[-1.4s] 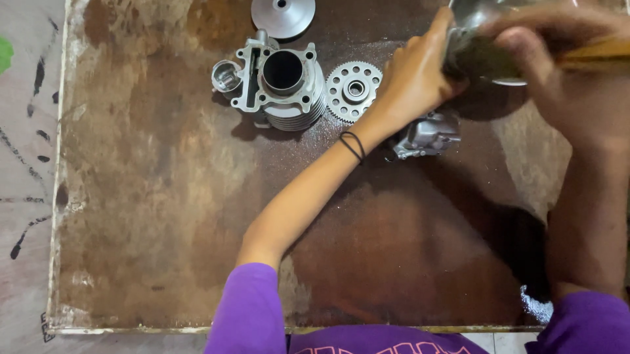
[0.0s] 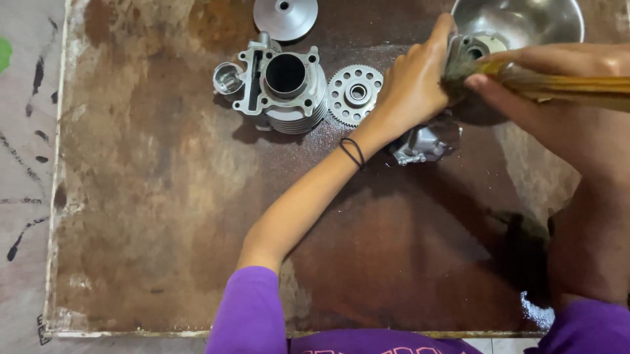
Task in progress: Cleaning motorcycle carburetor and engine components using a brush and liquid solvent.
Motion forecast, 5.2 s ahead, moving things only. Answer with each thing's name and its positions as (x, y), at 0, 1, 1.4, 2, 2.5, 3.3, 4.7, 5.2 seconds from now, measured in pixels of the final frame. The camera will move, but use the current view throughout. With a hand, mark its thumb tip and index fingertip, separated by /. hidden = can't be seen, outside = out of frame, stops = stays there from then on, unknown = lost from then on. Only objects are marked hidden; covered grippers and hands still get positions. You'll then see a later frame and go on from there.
yellow paintbrush with red tip: (546, 84) (571, 74) (569, 66) (566, 65) (567, 72) (566, 67) (559, 70) (542, 92)
left hand: (464, 82)/(452, 25) (464, 82)/(450, 26) (465, 78)/(449, 32) (462, 79)/(447, 33) (452, 83)/(448, 34) (465, 98)/(466, 25) (456, 93)/(457, 24) (452, 79)/(446, 34)
right hand: (475, 79)/(488, 57) (493, 86)/(496, 63) (504, 59)/(511, 38) (516, 70)/(521, 57) (503, 86)/(506, 72) (516, 61)/(516, 54) (506, 72)/(508, 57) (467, 76)/(482, 60)

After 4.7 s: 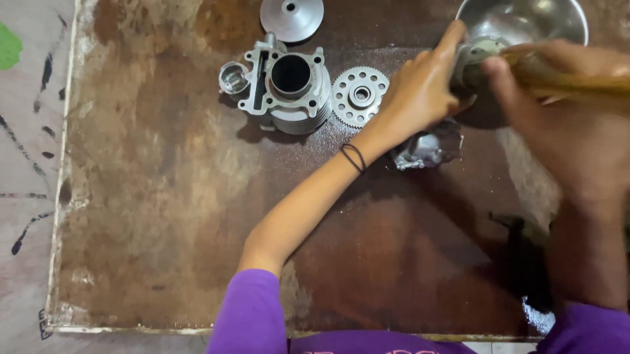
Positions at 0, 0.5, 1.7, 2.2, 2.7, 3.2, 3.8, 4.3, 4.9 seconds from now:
yellow paintbrush with red tip: (561, 79) (545, 99) (548, 86) (544, 92) (564, 74) (556, 95) (555, 87) (561, 105) (557, 112)
left hand: (460, 99)/(462, 32) (456, 85)/(452, 41) (467, 98)/(464, 23) (472, 99)/(466, 24) (464, 112)/(475, 33) (464, 96)/(463, 39) (458, 101)/(466, 38) (457, 107)/(468, 28) (459, 101)/(470, 31)
right hand: (509, 79)/(512, 65) (471, 82)/(486, 67) (488, 77)/(492, 60) (483, 70)/(496, 51) (534, 84)/(531, 66) (487, 88)/(497, 77) (501, 71)/(509, 67) (499, 101)/(504, 92) (487, 112)/(493, 98)

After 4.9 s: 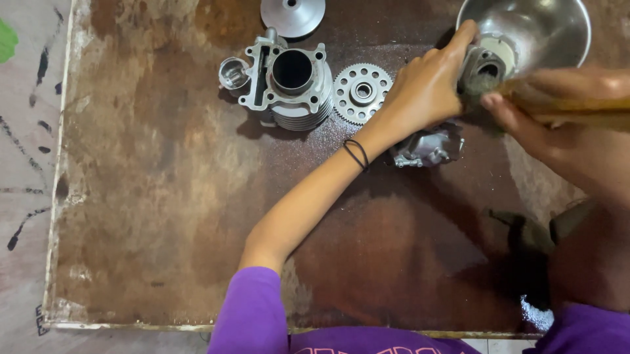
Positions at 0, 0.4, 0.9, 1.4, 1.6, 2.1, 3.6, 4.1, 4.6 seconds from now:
yellow paintbrush with red tip: (561, 106) (570, 92) (562, 84) (564, 80) (552, 95) (562, 87) (459, 142) (471, 127) (505, 111)
silver metal carburetor: (443, 126) (443, 126) (440, 123) (441, 121) (441, 119) (441, 118) (407, 100) stops
left hand: (461, 96)/(473, 25) (459, 101)/(471, 22) (471, 99)/(475, 34) (461, 98)/(469, 29) (455, 87)/(463, 32) (456, 88)/(462, 31) (418, 25)/(416, 33) stops
right hand: (490, 107)/(496, 93) (515, 92)/(517, 83) (500, 69)/(507, 54) (522, 81)/(516, 70) (477, 81)/(489, 65) (488, 74)/(496, 63) (402, 134)/(405, 99) (415, 127)/(411, 89) (446, 98)/(454, 78)

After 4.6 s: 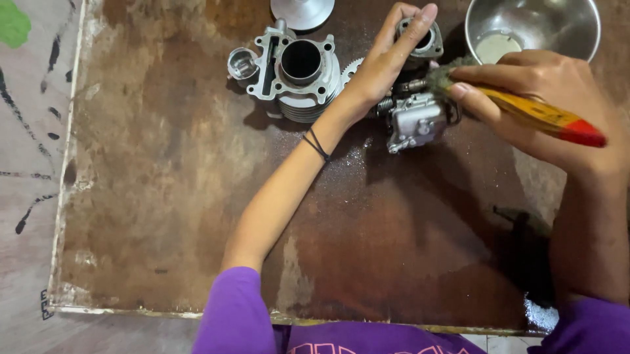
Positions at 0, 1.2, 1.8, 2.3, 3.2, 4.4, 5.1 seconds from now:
yellow paintbrush with red tip: (512, 104) (468, 129) (461, 139) (469, 147) (476, 117) (478, 112) (487, 93)
silver metal carburetor: (418, 96) (414, 100) (413, 95) (417, 86) (402, 92) stops
left hand: (425, 18)/(426, 31) (426, 21)/(434, 19) (427, 21)/(430, 32) (445, 23)/(442, 38) outside/(412, 44) outside/(406, 46) outside/(407, 44)
right hand: (454, 91)/(462, 71) (432, 112)/(441, 88) (418, 124)/(426, 94) (419, 137)/(417, 102) (430, 113)/(429, 81) (425, 121)/(419, 93) (432, 96)/(438, 71)

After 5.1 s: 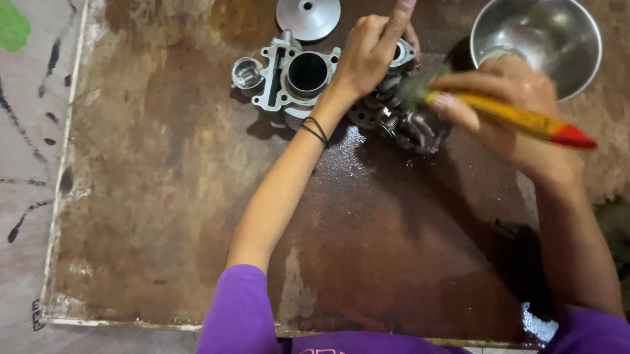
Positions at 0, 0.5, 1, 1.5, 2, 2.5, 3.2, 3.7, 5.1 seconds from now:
yellow paintbrush with red tip: (492, 108) (475, 128) (487, 108) (498, 107) (511, 105) (528, 111) (532, 155) (539, 118) (543, 114)
left hand: (404, 12)/(412, 56) (404, 5)/(413, 52) (403, 3)/(411, 51) (407, 7)/(414, 54) (406, 9)/(414, 56) (410, 9)/(414, 55) (425, 20)/(416, 51) (421, 20)/(412, 48) (426, 35)/(406, 51)
right hand: (438, 110)/(444, 85) (422, 127)/(422, 103) (439, 94)/(446, 76) (442, 99)/(446, 83) (457, 99)/(447, 86) (481, 88)/(469, 82) (466, 138)/(464, 126) (478, 98)/(488, 99) (492, 102)/(479, 100)

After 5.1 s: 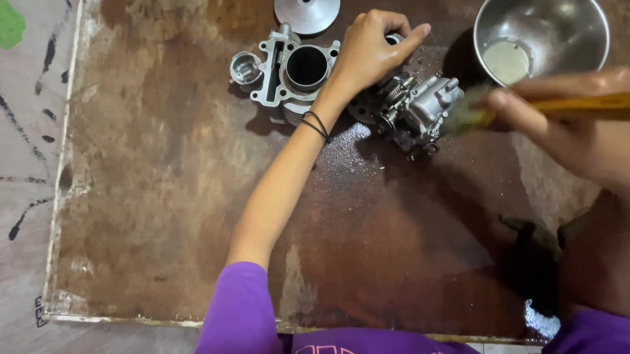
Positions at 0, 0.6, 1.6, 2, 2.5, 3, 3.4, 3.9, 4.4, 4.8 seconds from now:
yellow paintbrush with red tip: (546, 110) (537, 121) (545, 79) (543, 92) (540, 84) (528, 110) (528, 110) (577, 25) (568, 37) (581, 17)
left hand: (427, 29)/(407, 46) (431, 40)/(403, 46) stops
right hand: (494, 98)/(481, 95) (478, 121)/(471, 115) (524, 68)/(497, 65) (503, 80)/(484, 84) (515, 70)/(488, 72) (492, 86)/(473, 99) (486, 72)/(473, 72) (570, 33)/(552, 25) (548, 30)/(550, 19) (559, 19)/(552, 23)

